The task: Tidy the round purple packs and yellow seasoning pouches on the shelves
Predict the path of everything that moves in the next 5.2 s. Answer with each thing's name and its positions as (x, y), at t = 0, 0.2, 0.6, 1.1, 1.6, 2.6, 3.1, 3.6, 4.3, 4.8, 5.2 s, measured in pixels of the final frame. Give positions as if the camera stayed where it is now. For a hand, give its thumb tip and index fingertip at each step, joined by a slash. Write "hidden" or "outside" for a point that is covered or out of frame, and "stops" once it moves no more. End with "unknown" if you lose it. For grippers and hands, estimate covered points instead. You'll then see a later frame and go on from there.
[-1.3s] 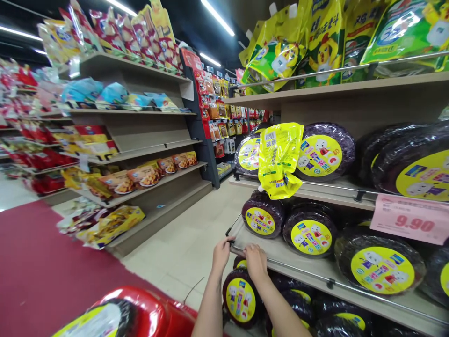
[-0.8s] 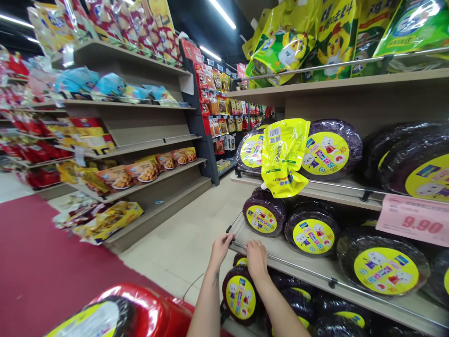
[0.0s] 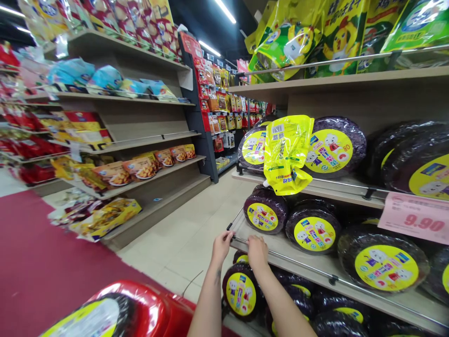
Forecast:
left hand: (234, 233)/(235, 235) (233, 233)/(235, 235) (234, 232)/(235, 235) (233, 233)/(235, 235) (234, 233)/(235, 235) (234, 234)/(236, 235) (236, 227)/(233, 225) (359, 317)/(382, 315) (381, 301)/(383, 298) (382, 299)/(383, 300) (381, 301)/(386, 301)
right hand: (250, 243)/(247, 244) (246, 246)/(245, 241) (242, 240)/(241, 243) (242, 240)/(241, 244) (242, 240)/(241, 245) (241, 240)/(241, 244) (288, 288)/(285, 267) outside outside outside outside

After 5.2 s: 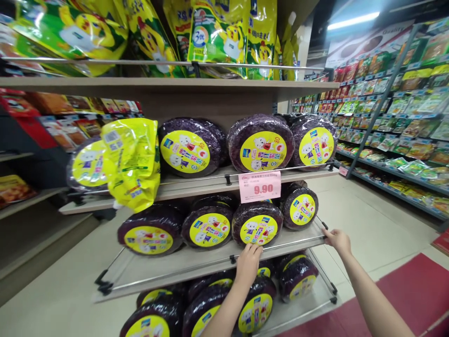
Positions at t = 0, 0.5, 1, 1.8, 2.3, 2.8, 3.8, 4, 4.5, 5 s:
round purple pack with yellow label: (208, 316) (208, 316) (208, 316) (208, 316) (208, 316) (204, 329) (207, 289) (199, 236) (204, 235) (204, 238)
left hand: (260, 252)/(264, 249) (180, 265)/(187, 254) (82, 296)/(92, 287) (193, 295)/(195, 280) (220, 317)/(223, 295) (185, 267)/(186, 260) unknown
right hand: (323, 230)/(328, 239) (320, 224)/(333, 228) (130, 290)/(130, 288) unknown

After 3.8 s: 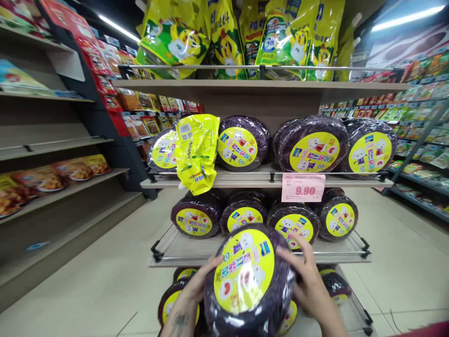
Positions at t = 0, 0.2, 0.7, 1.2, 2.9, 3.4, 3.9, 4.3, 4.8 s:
round purple pack with yellow label: (248, 279) (236, 227) (241, 227) (241, 230) (236, 235) stops
round purple pack with yellow label: hidden hidden hidden hidden hidden hidden outside (156, 265) (231, 276)
right hand: (290, 268)/(279, 253) (295, 244)/(303, 225) (289, 243)/(311, 228) (285, 240)/(316, 230) (250, 272)/(254, 255) (262, 258)/(271, 241) (259, 263)/(266, 245) (250, 274)/(253, 250) (256, 270)/(263, 253)

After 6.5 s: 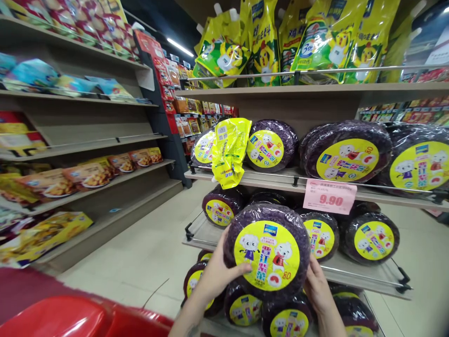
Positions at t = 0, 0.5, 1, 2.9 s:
round purple pack with yellow label: (267, 251) (190, 230) (213, 219) (203, 218)
left hand: (247, 256)/(232, 224) (174, 239)/(164, 227) (197, 227)/(184, 213) (230, 233)/(201, 222)
right hand: (302, 263)/(297, 248) (298, 248)/(312, 236) (258, 263)/(258, 244) outside

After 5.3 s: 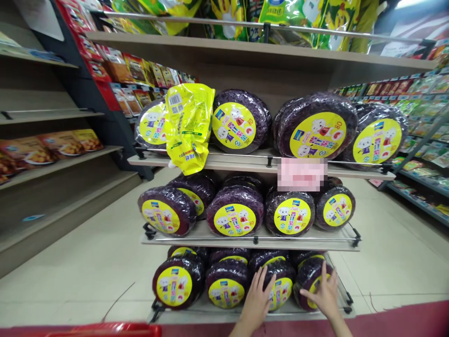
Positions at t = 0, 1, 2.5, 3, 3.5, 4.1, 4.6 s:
yellow seasoning pouch with spout: (189, 126) (189, 126) (195, 124) hidden hidden hidden outside
left hand: (262, 298)/(273, 276) (202, 281)/(179, 285) unknown
right hand: (311, 278)/(326, 264) (272, 295)/(274, 271) (186, 140)/(199, 153) unknown

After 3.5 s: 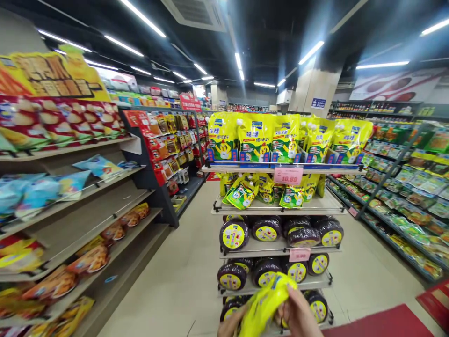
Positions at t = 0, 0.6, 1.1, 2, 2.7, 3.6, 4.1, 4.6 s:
yellow seasoning pouch with spout: (265, 305) (311, 256) (348, 213) (325, 192) (329, 188) (330, 190) (325, 192) (330, 192)
yellow seasoning pouch with spout: (293, 196) (293, 196) (293, 196) (293, 196) (293, 196) (302, 193) (307, 187) (307, 187)
left hand: (251, 312)/(248, 303) (306, 263)/(299, 257) (327, 233)/(321, 228) (323, 231)/(322, 230) (295, 206)/(291, 201) (305, 197)/(295, 196) (323, 199)/(315, 196) (323, 200)/(318, 197)
right hand: (287, 286)/(275, 296) (323, 250)/(319, 244) (347, 212)/(348, 214) (330, 192)/(329, 187) (318, 195)/(325, 184) (341, 207)/(346, 198) (339, 192)/(336, 188) unknown

